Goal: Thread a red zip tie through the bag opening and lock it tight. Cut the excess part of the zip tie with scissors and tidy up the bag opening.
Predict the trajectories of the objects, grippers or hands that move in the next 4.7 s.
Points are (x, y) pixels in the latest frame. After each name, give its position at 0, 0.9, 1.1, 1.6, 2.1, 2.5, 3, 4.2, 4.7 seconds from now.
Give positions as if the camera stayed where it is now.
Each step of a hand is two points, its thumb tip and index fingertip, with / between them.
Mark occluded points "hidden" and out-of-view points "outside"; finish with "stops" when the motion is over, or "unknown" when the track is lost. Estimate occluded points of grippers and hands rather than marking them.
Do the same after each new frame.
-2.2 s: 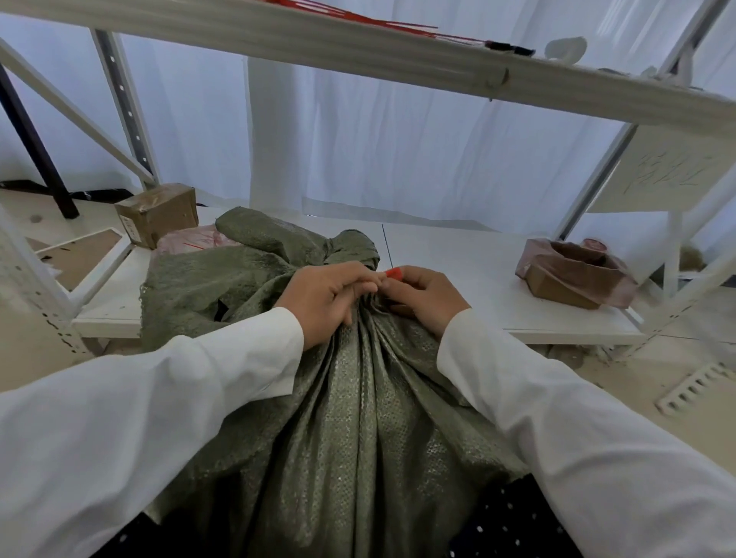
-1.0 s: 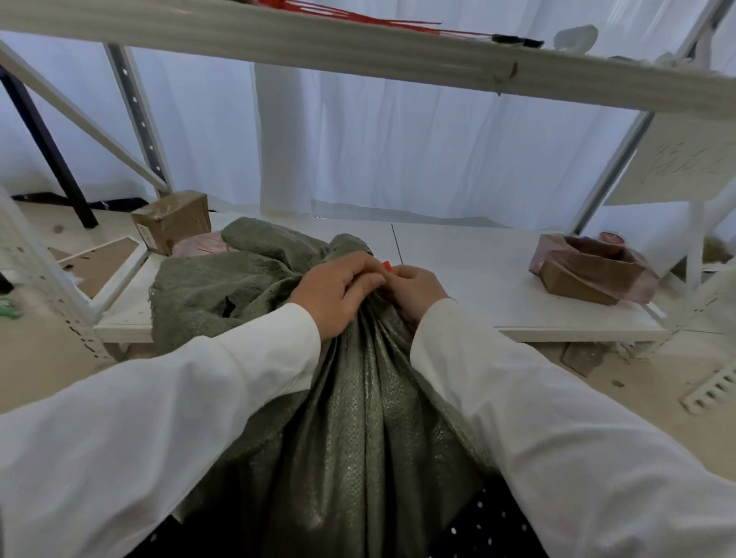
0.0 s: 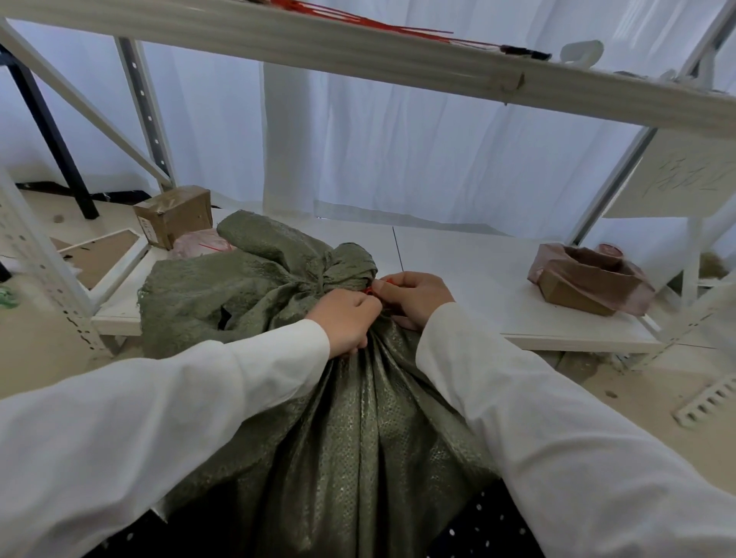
green woven sack: (343, 408) (345, 391) (341, 393) (349, 380) stops
red zip tie with tag: (370, 291) (358, 288) (349, 282) (353, 278) (355, 278) (354, 279) (361, 282) stops
black-handled scissors: (519, 51) (519, 51) (519, 51) (519, 51) (511, 52) (580, 110) (414, 259) (429, 260) (413, 315)
left hand: (373, 297)/(364, 322) (331, 297)/(329, 321) (320, 285)/(313, 310) (331, 287)/(330, 298) (332, 292)/(326, 300) (335, 294)/(329, 308) (308, 218)/(329, 252) (365, 258)/(338, 275) (348, 298)/(348, 328)
right hand: (369, 281)/(374, 287) (378, 328)/(397, 319) (371, 328)/(382, 316) (479, 47)/(492, 30) (492, 48)/(515, 49) (595, 108)/(593, 85) (439, 249)/(432, 247) (444, 249)/(418, 309) (428, 310)/(425, 357)

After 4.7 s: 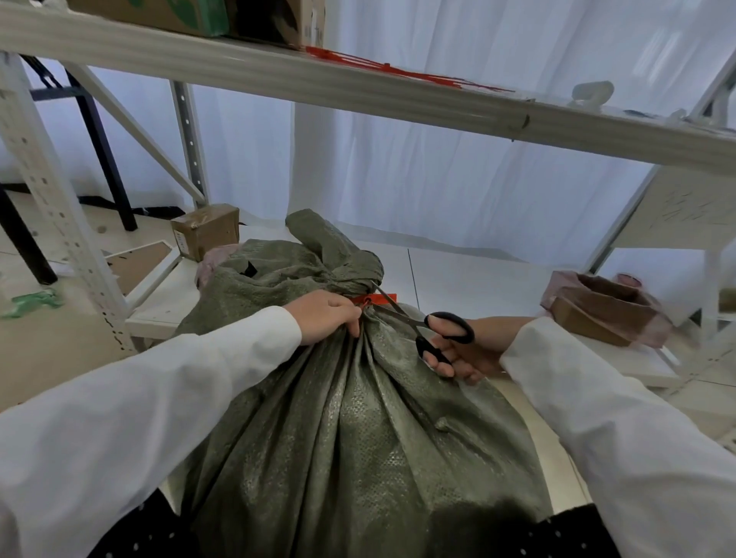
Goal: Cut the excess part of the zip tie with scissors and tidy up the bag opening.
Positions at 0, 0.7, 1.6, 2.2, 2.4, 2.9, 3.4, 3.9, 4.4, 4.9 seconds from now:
black-handled scissors: (419, 328) (413, 328) (403, 325) (402, 332) (403, 340) (467, 335) (438, 262) (447, 191) (539, 41) (508, 92)
thin red zip tie tail: hidden hidden hidden hidden hidden (318, 303) (333, 245) (342, 216) (300, 224) (291, 231)
left hand: (361, 310)/(359, 337) (346, 305)/(342, 321) (359, 308)/(353, 337) (347, 317)/(340, 343) (337, 321)/(327, 343) (308, 308)/(303, 332) (322, 252)/(338, 264) (334, 225)/(351, 239) (298, 229)/(305, 214) (283, 233)/(297, 225)
right hand: (430, 321)/(429, 367) (420, 324)/(427, 365) (390, 331)/(416, 360) (391, 340)/(423, 360) (393, 350)/(423, 367) (451, 350)/(479, 369) (411, 279)/(410, 280) (428, 214)/(423, 220) (524, 62)/(534, 69) (527, 67)/(528, 56)

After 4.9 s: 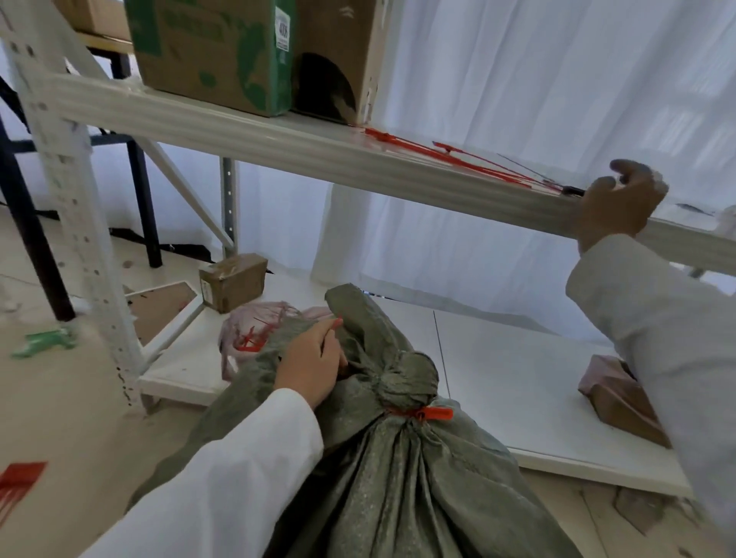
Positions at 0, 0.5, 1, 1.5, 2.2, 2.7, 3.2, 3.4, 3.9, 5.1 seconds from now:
green woven sack: (379, 454) (379, 454) (379, 454) (379, 454) (363, 493) (453, 510) (580, 551) outside outside outside
thin red zip tie tail: (338, 321) (253, 282) hidden hidden hidden hidden hidden hidden hidden hidden
left hand: (331, 326)/(344, 313) (234, 298)/(240, 304) (235, 303)/(237, 309) (260, 321)/(249, 328) (354, 479)/(337, 386) (482, 456)/(439, 410) outside/(608, 492) outside/(623, 529) (535, 483)/(519, 472) (484, 468)/(473, 448)
right hand: (612, 179)/(609, 165) (366, 334)/(358, 331) (354, 340)/(354, 347) (352, 335)/(353, 346) (386, 428)/(398, 350) (508, 397)/(522, 341) (691, 429)/(678, 373) (704, 449)/outside (569, 553)/(591, 450) (565, 520)/(610, 422)

